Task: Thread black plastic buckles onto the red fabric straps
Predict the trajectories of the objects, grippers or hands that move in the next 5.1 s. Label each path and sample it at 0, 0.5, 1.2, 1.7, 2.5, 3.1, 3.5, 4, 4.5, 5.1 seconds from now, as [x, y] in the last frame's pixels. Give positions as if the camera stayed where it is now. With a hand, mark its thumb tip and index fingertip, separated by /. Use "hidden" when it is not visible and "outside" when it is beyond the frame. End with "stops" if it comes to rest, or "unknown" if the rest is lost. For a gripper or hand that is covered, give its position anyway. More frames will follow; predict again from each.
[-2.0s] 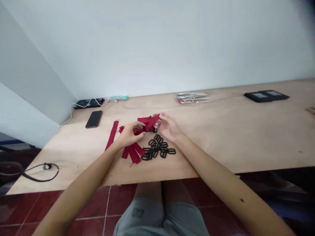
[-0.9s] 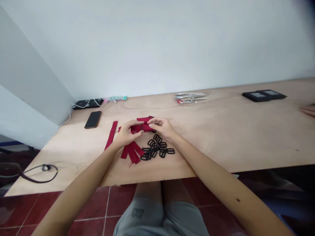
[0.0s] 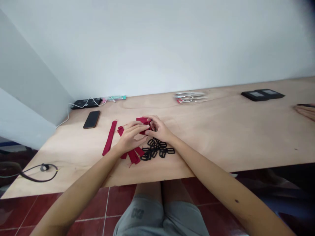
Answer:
black plastic buckle: [152, 143] [152, 143] [151, 142] [150, 143] [149, 140] [149, 124] [149, 125] [146, 130] [144, 130] [142, 129]
left hand: [147, 135]/[149, 128] [136, 131]/[141, 127] [138, 130]/[140, 130] [138, 130]/[140, 130] [139, 130]/[141, 130] [139, 128]/[142, 127] [141, 129]/[143, 129] [143, 132]/[146, 132] [144, 131]/[145, 133] [141, 131]/[144, 122]
right hand: [144, 133]/[143, 118] [148, 124]/[150, 127] [149, 144]/[149, 142] [149, 145]/[149, 143] [148, 144]/[146, 140] [149, 124]/[147, 122] [149, 124]/[147, 121] [147, 130]/[144, 128] [144, 130]/[146, 127] [147, 125]/[151, 128]

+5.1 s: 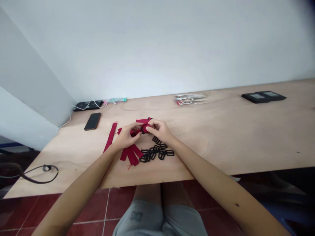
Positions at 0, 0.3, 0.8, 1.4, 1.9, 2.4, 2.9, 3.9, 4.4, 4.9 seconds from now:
left hand: [141, 133]/[144, 124] [143, 137]/[145, 128] [144, 134]/[144, 127] [143, 130]/[142, 124] [145, 135]/[144, 127] [146, 137]/[145, 128] [146, 136]/[146, 127] stops
right hand: [146, 127]/[150, 130] [150, 124]/[152, 126] [149, 124]/[150, 123] [147, 127]/[146, 124] [146, 130]/[148, 124] [145, 132]/[148, 126] [146, 131]/[147, 125] [146, 130]/[147, 126] [145, 129]/[145, 122] [145, 130]/[146, 123]

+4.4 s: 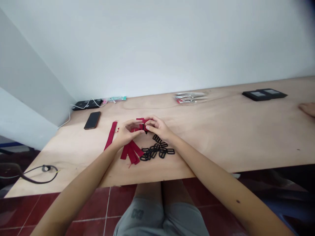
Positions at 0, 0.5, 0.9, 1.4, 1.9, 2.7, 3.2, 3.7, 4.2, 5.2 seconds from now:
right hand: [146, 127]/[145, 121] [145, 128]/[146, 122] [144, 127]/[148, 130] [150, 120]/[149, 123] [149, 122]/[148, 120] [144, 130]/[146, 125] [146, 127]/[146, 123] stops

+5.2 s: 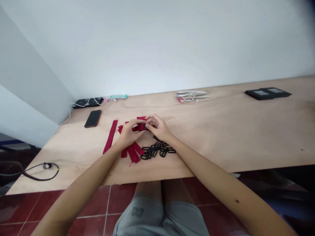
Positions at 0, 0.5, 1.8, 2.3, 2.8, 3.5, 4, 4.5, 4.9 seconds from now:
black plastic buckle: [145, 127] [153, 129] [154, 126] [153, 128] stops
red fabric strap: [124, 153] [124, 153] [125, 140] [118, 138] [128, 124] [139, 124] [140, 123] [141, 122] [142, 122]
left hand: [145, 130]/[145, 123] [143, 125]/[142, 128] [128, 122]/[128, 121] [121, 135]/[122, 134] [128, 126]/[130, 117] [136, 127]/[139, 127] [135, 125]/[139, 125] [139, 124]/[139, 126] [140, 123]/[140, 125]
right hand: [145, 125]/[146, 120] [143, 130]/[142, 123] [150, 129]/[151, 126] [157, 122]/[160, 130] [156, 139]/[155, 137] [154, 137]/[151, 135] [153, 138]/[154, 135] [154, 138]/[154, 136] [154, 134]/[154, 133]

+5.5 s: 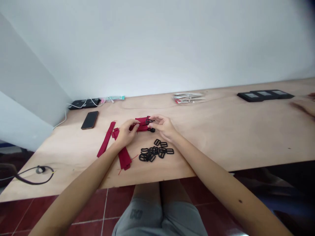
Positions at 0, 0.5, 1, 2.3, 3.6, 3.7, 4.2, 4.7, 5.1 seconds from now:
red fabric strap: [141, 123] [142, 125] [142, 127] [146, 127] [144, 129] [144, 129] [144, 133] [145, 133] [142, 131]
black plastic buckle: [149, 122] [148, 124] [143, 128] [142, 128] [143, 129] [142, 129] [150, 130] stops
left hand: [138, 124]/[140, 124] [140, 125]/[141, 126] [141, 128]/[142, 125] [145, 132]/[144, 125] [143, 133]/[145, 126] [143, 132]/[144, 125] [150, 136]/[152, 129] [149, 137]/[153, 132] [138, 135]/[144, 129]
right hand: [149, 126]/[151, 119] [149, 125]/[150, 122] [146, 127]/[149, 130] [152, 123]/[152, 119] [148, 127]/[147, 127] [148, 128]/[146, 126] [146, 138]/[146, 126] [146, 136]/[150, 134] [147, 131]/[151, 132]

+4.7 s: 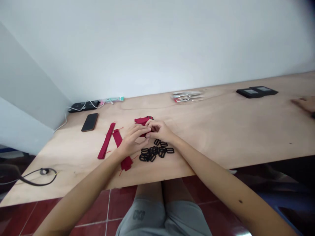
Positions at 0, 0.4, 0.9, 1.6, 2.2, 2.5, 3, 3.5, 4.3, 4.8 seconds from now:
red fabric strap: [144, 133] [141, 132] [142, 127] [143, 126] [143, 128] [143, 131] [142, 133] [142, 132] [141, 133] [139, 134]
black plastic buckle: [149, 130] [149, 130] [149, 126] [151, 124] hidden hidden hidden hidden hidden hidden
black plastic buckle: hidden [153, 149] [152, 147] [149, 132] [149, 127] [148, 129] [146, 131] stops
left hand: [148, 137]/[151, 132] [137, 135]/[143, 129] [138, 129]/[141, 127] [140, 129]/[141, 132] [141, 130]/[142, 134] [143, 132]/[144, 135] [145, 132]/[145, 136] [144, 132]/[145, 136] [143, 132]/[144, 136] [145, 135]/[146, 130]
right hand: [145, 136]/[149, 134] [146, 131]/[150, 132] [151, 151]/[151, 144] [149, 131]/[149, 128] [149, 127]/[149, 124] [148, 130]/[147, 126] [147, 132]/[147, 127] [146, 130]/[148, 129] [144, 132]/[146, 133] [144, 132]/[148, 134]

